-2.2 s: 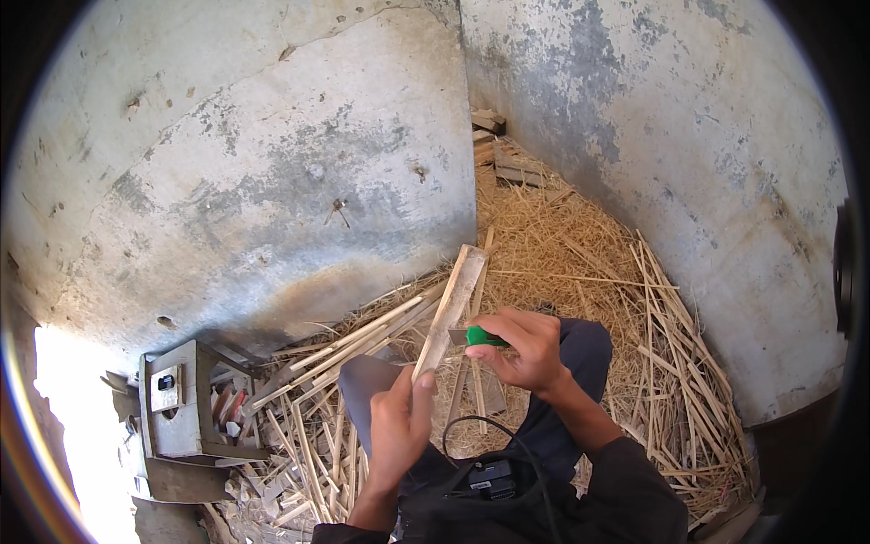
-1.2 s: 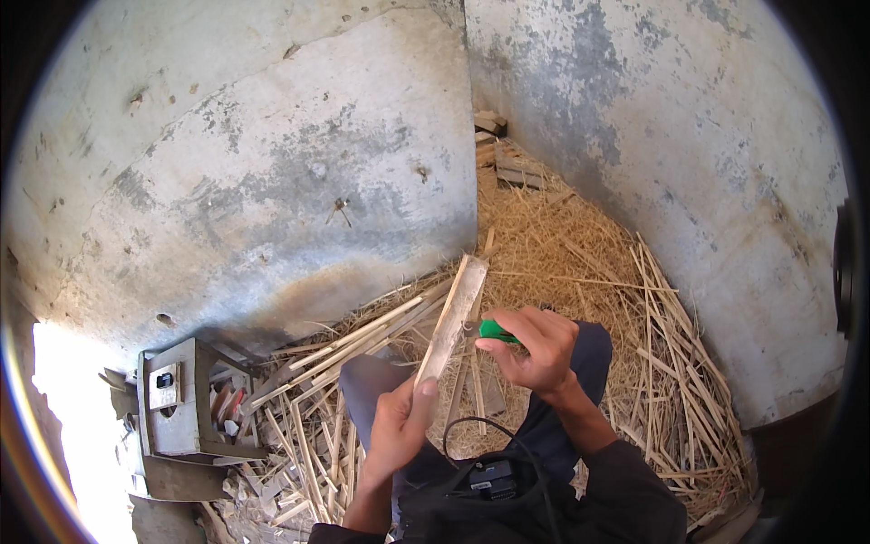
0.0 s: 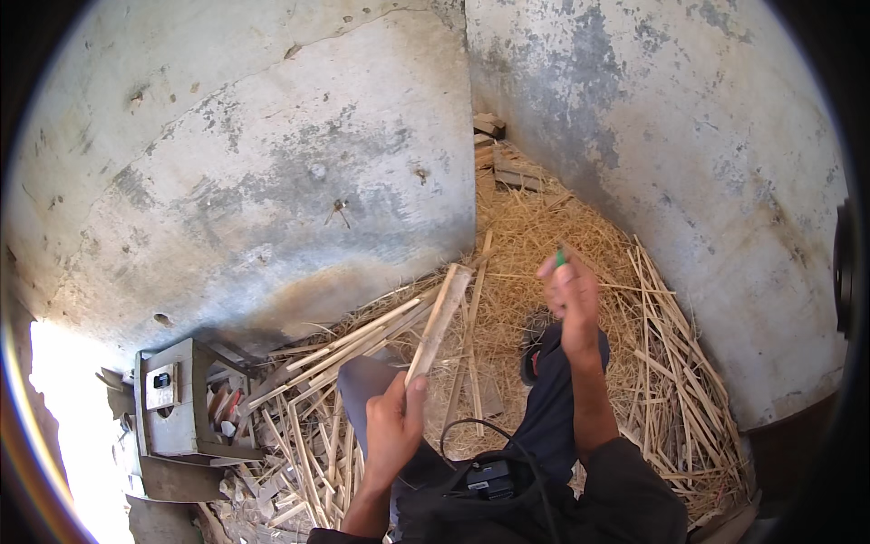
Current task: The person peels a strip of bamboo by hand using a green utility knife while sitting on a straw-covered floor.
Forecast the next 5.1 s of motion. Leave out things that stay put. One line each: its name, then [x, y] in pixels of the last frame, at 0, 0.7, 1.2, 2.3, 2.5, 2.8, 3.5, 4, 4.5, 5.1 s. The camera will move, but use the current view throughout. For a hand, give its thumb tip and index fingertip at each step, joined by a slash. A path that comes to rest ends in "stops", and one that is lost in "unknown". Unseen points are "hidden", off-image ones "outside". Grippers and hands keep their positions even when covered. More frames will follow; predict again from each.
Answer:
long flat bamboo strip: [435, 330] [456, 335] [463, 343] [467, 249] [467, 247] [471, 249] [472, 259] [466, 269] [462, 275] [467, 293]
green utility knife: [560, 260] [518, 297] [530, 279] [466, 352] [466, 353] [473, 345] [477, 344] [479, 334] [476, 335] [505, 301]
left hand: [422, 378]/[424, 387] [440, 381]/[437, 393] [432, 379]/[427, 358] [429, 391]/[441, 373] [435, 394]/[441, 377] [441, 390]/[438, 382] [439, 395]/[420, 408] [434, 404]/[414, 418] [430, 409]/[411, 423] [431, 420]/[411, 433]
right hand: [545, 276]/[535, 268] [479, 310]/[470, 300] [504, 272]/[503, 278] [456, 367]/[457, 346] [455, 367]/[462, 338] [460, 359]/[469, 332] [466, 359]/[471, 328] [468, 344]/[476, 321] [466, 345]/[473, 323] [490, 311]/[497, 290]

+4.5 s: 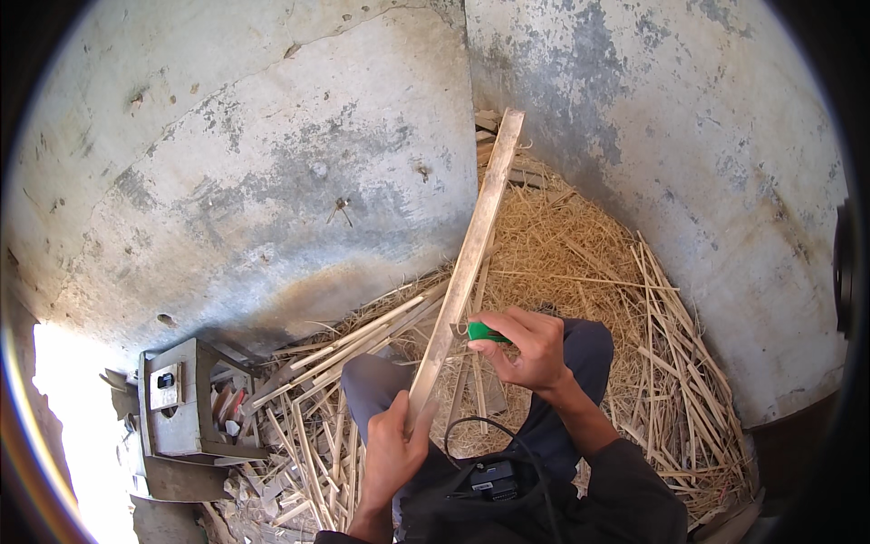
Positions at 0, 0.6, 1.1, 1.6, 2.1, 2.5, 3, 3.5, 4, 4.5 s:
long flat bamboo strip: [466, 272] [472, 289] [464, 300] [464, 310] [464, 316] [468, 323] [401, 309] [448, 317] [454, 324] [467, 335]
green utility knife: [481, 332] [510, 298] [511, 286] [524, 257] [530, 270] [544, 277] [601, 258] [524, 266] [523, 276] [550, 279]
left hand: [435, 407]/[415, 420] [436, 418]/[416, 430] [432, 425]/[413, 436] [427, 436]/[411, 446] [418, 427]/[397, 437] [412, 422]/[391, 432] [377, 406]/[363, 422] [402, 414]/[386, 426] [404, 420]/[387, 429] [404, 432]/[393, 438]
right hand: [471, 342]/[478, 320] [495, 307]/[502, 286] [500, 295]/[505, 274] [514, 258]/[519, 244] [506, 274]/[510, 256] [535, 267]/[534, 251] [564, 256]/[559, 239] [492, 276]/[488, 263] [513, 285]/[515, 275] [542, 288]/[547, 283]

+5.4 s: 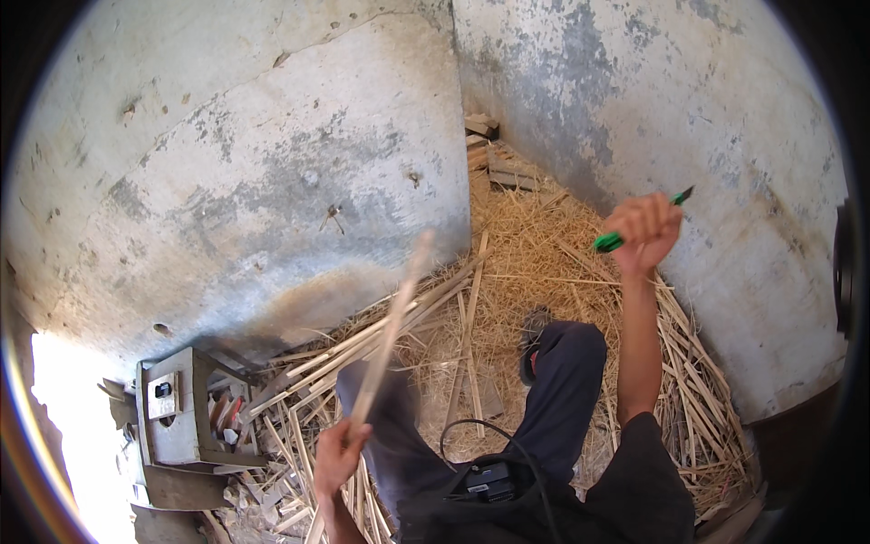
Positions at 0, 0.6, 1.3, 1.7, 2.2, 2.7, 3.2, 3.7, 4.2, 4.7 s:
long flat bamboo strip: [387, 339] [421, 286] [496, 278] [507, 289] [472, 239] [494, 235] [484, 237] [476, 251] [480, 285] [476, 236]
green utility knife: [639, 224] [539, 278] [501, 315] [532, 284] [494, 338] [485, 351] [484, 350] [488, 338] [556, 259] [466, 366]
left hand: [377, 434]/[374, 437] [392, 404]/[412, 419] [456, 392]/[456, 372] [436, 409]/[436, 403] [429, 392]/[430, 390] [424, 393]/[422, 392] [423, 401]/[427, 406] [420, 410]/[422, 416] [416, 428]/[418, 441] [414, 403]/[424, 423]
right hand: [668, 208]/[657, 239] [532, 290]/[529, 282] [459, 320]/[451, 318] [503, 268]/[491, 277] [488, 345]/[483, 327] [472, 365]/[472, 331] [474, 364]/[473, 332] [479, 349]/[481, 320] [548, 264]/[544, 249] [455, 380]/[463, 352]

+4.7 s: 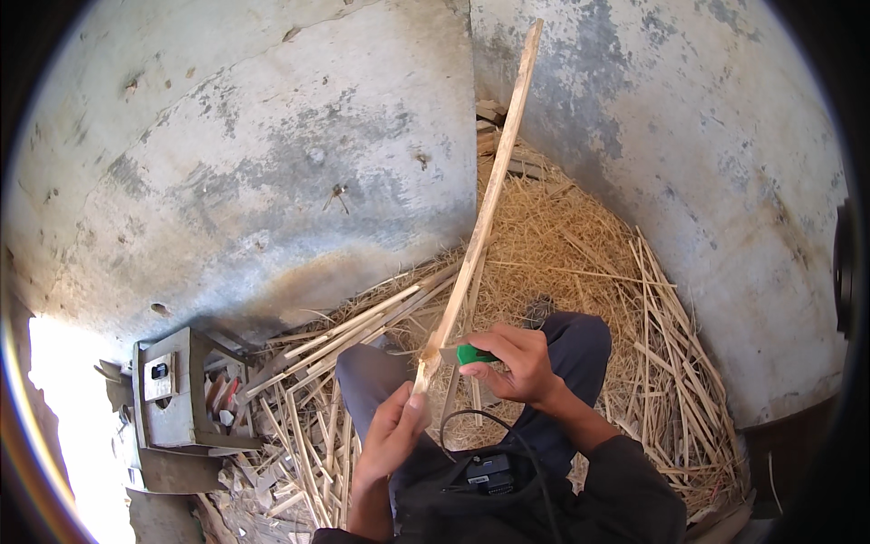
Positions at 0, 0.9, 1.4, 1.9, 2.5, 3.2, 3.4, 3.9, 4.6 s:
long flat bamboo strip: [485, 220] [479, 225] [482, 269] [507, 261] [479, 220] [475, 241] [467, 254] [464, 287] [460, 308]
green utility knife: [470, 355] [474, 344] [526, 280] [525, 308] [488, 330] [491, 326] [484, 330] [504, 295] [517, 253]
left hand: [416, 392]/[425, 412] [425, 395]/[409, 411] [427, 421]/[412, 431] [442, 424]/[430, 411] [437, 374]/[448, 373] [450, 378]/[446, 369] [444, 385]/[440, 377] [443, 403]/[442, 404] [433, 422]/[434, 417]
right hand: [459, 369]/[467, 341] [462, 358]/[469, 328] [512, 284]/[518, 266] [477, 310]/[473, 305] [469, 346]/[474, 312] [478, 337]/[485, 309] [474, 342]/[478, 314] [493, 302]/[500, 282] [500, 262]/[505, 244]

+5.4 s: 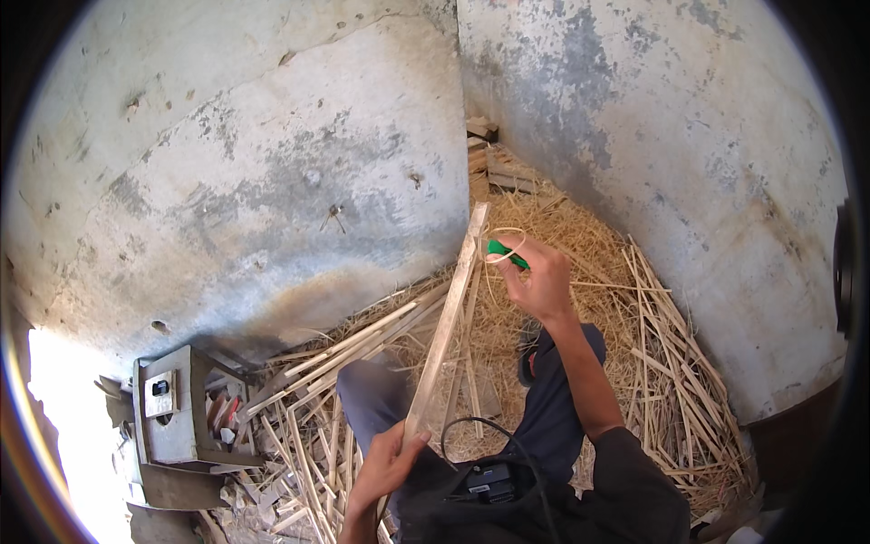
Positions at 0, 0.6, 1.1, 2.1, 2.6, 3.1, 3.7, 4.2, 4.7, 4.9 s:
long flat bamboo strip: [447, 321] [450, 376] [426, 314] [450, 309] [412, 322] [407, 323] [399, 301] [418, 309] [448, 324] [446, 325]
green utility knife: [504, 253] [596, 208] [541, 255] [528, 271] [574, 245] [512, 269] [458, 330] [498, 294] stops
left hand: [425, 433]/[426, 438] [407, 452]/[390, 458] [405, 420]/[386, 434] [439, 363]/[444, 363] [409, 355]/[424, 374] [398, 351]/[420, 373] [393, 323]/[404, 335] [407, 330]/[415, 335] [438, 378]/[448, 365] [437, 389]/[448, 376]
right hand: [496, 258]/[496, 239] [579, 197]/[578, 202] [508, 249]/[500, 226] [483, 265]/[485, 269] [553, 229]/[543, 225] [483, 284]/[481, 262] [434, 364]/[428, 361] [463, 302]/[452, 282] [458, 299]/[451, 286] [457, 294]/[452, 283]

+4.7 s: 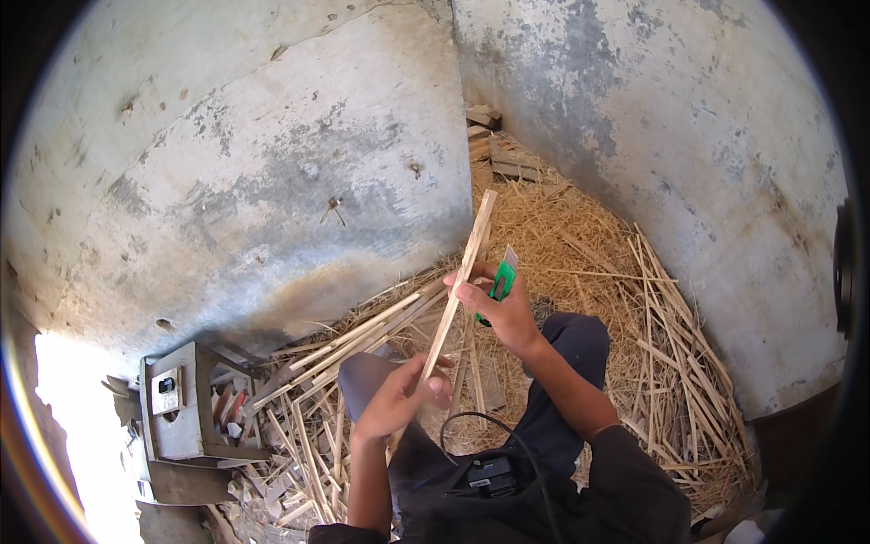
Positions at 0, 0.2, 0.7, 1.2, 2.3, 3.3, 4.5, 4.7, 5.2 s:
long flat bamboo strip: [447, 317] [445, 318] [453, 309] [468, 305] [453, 203] [471, 198] [461, 233] [463, 237] [468, 241]
green utility knife: [500, 284] [498, 286] [511, 282] [525, 275] [460, 362] [480, 347] [458, 366] stops
left hand: [437, 373]/[448, 359] [437, 383]/[448, 370] [422, 377]/[452, 375] [447, 401]/[442, 379] [453, 385]/[432, 364] [445, 378]/[425, 349] [438, 392]/[420, 379] stops
right hand: [456, 292]/[450, 278] [456, 287]/[450, 275] [467, 287]/[459, 270] [474, 280]/[471, 258] [451, 378]/[452, 349] [466, 359]/[471, 331] [451, 380]/[456, 354] stops

